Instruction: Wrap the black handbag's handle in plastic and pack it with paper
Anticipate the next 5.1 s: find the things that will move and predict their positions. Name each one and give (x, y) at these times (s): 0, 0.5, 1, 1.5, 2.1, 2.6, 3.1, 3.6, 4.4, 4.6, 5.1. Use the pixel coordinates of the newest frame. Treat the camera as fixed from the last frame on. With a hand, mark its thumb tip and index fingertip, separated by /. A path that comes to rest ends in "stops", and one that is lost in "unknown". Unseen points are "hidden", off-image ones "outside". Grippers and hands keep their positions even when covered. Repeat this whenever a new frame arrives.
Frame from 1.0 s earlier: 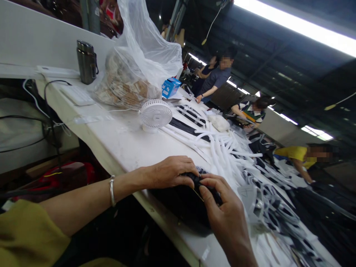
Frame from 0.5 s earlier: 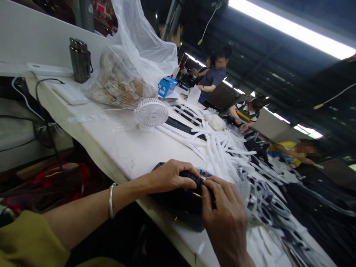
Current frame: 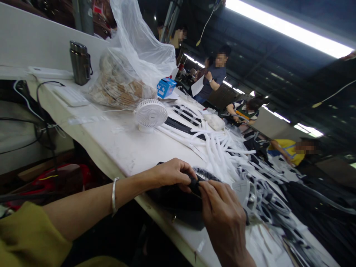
left hand: (190, 184)/(198, 180) (191, 179)/(194, 175) (190, 182)/(194, 179) (189, 186)/(193, 182) (188, 191)/(193, 186) (186, 190)/(194, 187) (188, 189)/(194, 186) (185, 192)/(194, 188) (189, 188)/(192, 178) (188, 179)/(187, 178) (184, 181)/(187, 179)
right hand: (204, 190)/(200, 184) (203, 188)/(201, 184) (199, 188)/(195, 186) (198, 191)/(194, 196) (197, 191)/(195, 201) (196, 198)/(195, 194) (197, 191)/(201, 207) (194, 191)/(198, 206) (190, 192)/(196, 183) (192, 187)/(194, 183) (194, 187)/(192, 188)

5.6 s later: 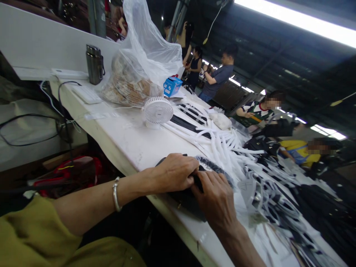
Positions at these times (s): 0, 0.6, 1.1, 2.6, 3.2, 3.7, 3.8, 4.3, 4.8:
black handbag: (186, 197) (189, 198) (183, 190) (185, 187) (182, 183) (183, 184) (183, 183) (184, 187) (184, 187)
left hand: (191, 177)/(192, 175) (190, 169)/(191, 166) (166, 141)/(166, 140) (189, 153)/(185, 154) (192, 142)/(178, 152) (188, 148)/(178, 157) (189, 148)/(185, 157) (191, 158)/(187, 161) (178, 159)/(183, 157)
right hand: (194, 178)/(195, 179) (196, 179)/(201, 187) (201, 172)/(204, 173) (208, 168)/(194, 164) (204, 155)/(200, 174) (207, 160)/(207, 177) (210, 158)/(213, 175) (194, 152)/(197, 161) (194, 145)/(208, 155)

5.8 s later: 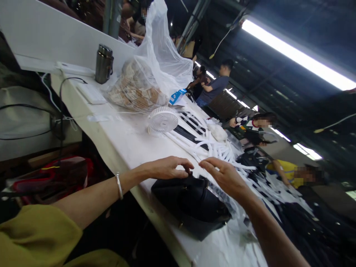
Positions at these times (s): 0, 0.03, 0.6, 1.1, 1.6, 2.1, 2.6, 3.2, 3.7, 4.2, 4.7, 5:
black handbag: (191, 205) (191, 205) (192, 205) (191, 185) (193, 187) (194, 192) (197, 200) (196, 194) (194, 197) (192, 198) (188, 200) (186, 198)
left hand: (186, 176)/(194, 172) (186, 176)/(194, 173) (206, 181)/(213, 177) (215, 154)/(216, 155) (217, 154)/(219, 153) (215, 170)/(222, 161) (215, 173)/(224, 165) (212, 157)/(206, 153) (211, 159)/(215, 161) (198, 155)/(197, 159) (190, 165)/(190, 171) (184, 162)/(185, 167)
right hand: (204, 163)/(201, 170) (209, 165)/(207, 169) (225, 183)/(220, 173) (250, 147)/(236, 151) (246, 156)/(243, 155) (220, 163)/(216, 162) (225, 174)/(219, 176) (215, 174)/(211, 168) (199, 166)/(198, 161) (194, 178)/(190, 169) (196, 173)/(191, 173) (192, 172)/(190, 166)

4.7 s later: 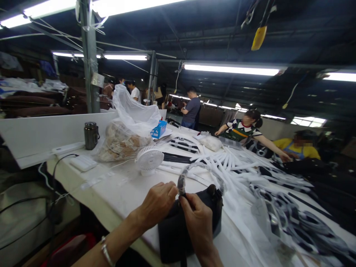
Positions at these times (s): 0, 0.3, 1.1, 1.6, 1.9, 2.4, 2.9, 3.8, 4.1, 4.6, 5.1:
black handbag: (181, 228) (180, 228) (185, 232) (180, 227) (179, 226) (183, 227) (181, 226) (179, 219) (178, 218) (182, 223) (188, 219)
left hand: (174, 191)/(176, 197) (170, 190)/(173, 195) (183, 212)/(186, 204) (181, 201)/(185, 196) (179, 197)/(179, 199) (178, 203)/(175, 195) (178, 203)/(179, 204) (176, 189)/(171, 190) (174, 189)/(169, 188) (174, 187)/(175, 189) (175, 166)/(176, 163)
right hand: (181, 197)/(179, 198) (176, 197)/(176, 192) (187, 196)/(185, 199) (183, 195)/(178, 194) (181, 192)/(180, 199) (180, 196)/(181, 203) (181, 191)/(184, 199) (180, 185)/(181, 190) (180, 190)/(179, 195) (178, 202)/(178, 205) (200, 172)/(200, 164)

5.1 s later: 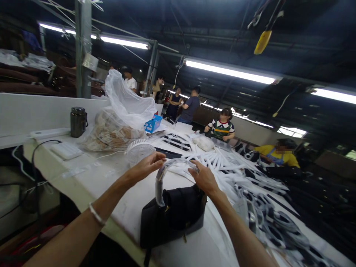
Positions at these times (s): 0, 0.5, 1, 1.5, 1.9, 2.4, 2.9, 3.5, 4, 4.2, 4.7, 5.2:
black handbag: (174, 215) (173, 212) (175, 214) (183, 193) (185, 191) (185, 190) (190, 194) (190, 194) stops
clear plastic sleeve: hidden hidden hidden hidden hidden hidden hidden hidden (279, 264) outside (214, 240) (176, 241)
left hand: (166, 162)/(167, 160) (172, 183)/(172, 180) (176, 186)/(174, 183) (183, 174)/(184, 167) (178, 185)/(179, 179) (174, 201)/(172, 184) (179, 201)/(175, 199) (180, 215)/(175, 210) (176, 217)/(173, 215) (175, 216)/(172, 214) (181, 228)/(183, 219) outside
right hand: (191, 170)/(191, 162) (207, 168)/(200, 167) (192, 176)/(184, 161) (200, 134)/(196, 134) (198, 146)/(194, 146) (223, 186)/(221, 173) outside/(212, 257) (235, 250)/(231, 238) (279, 265)/outside (286, 266)/outside (222, 239)/(220, 246) (179, 231)/(178, 240)

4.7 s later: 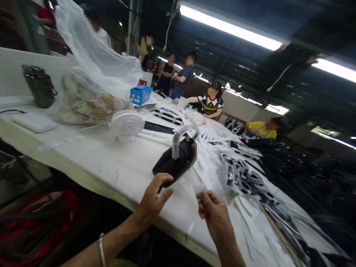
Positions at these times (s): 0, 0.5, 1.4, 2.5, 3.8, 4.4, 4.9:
clear plastic sleeve: (196, 194) (162, 198) (126, 212) (124, 212) (163, 168) (153, 182) (161, 169)
left hand: (167, 188)/(170, 181) (147, 224)/(141, 225) (141, 185)/(138, 190) (135, 196)/(135, 199) (168, 154)/(167, 158) (161, 164)/(160, 166) (161, 174)/(167, 165)
right hand: (203, 193)/(201, 198) (165, 191)/(164, 197) (155, 183)/(158, 189) (158, 179)/(159, 184) (174, 168)/(171, 169) (166, 158)/(166, 159) (166, 157)/(164, 159)

